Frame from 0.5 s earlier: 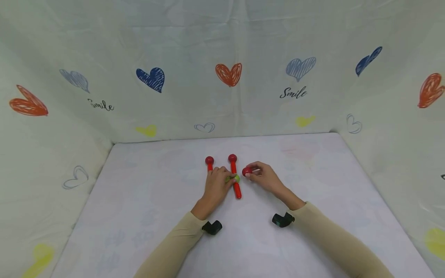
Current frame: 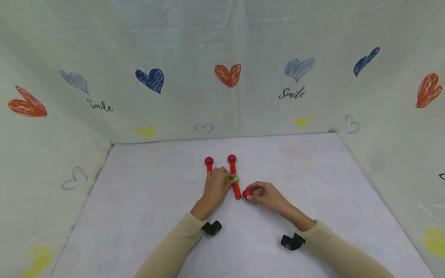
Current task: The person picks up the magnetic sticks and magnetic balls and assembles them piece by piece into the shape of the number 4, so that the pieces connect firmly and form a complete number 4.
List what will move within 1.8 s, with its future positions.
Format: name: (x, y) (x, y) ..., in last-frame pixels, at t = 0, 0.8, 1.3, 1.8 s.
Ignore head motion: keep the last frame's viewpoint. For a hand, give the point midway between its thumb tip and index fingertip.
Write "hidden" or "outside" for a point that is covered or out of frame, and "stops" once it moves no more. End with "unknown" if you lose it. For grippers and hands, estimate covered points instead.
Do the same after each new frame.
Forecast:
red magnetic ball: (248, 194) (241, 203) stops
right hand: (245, 196) (241, 204) stops

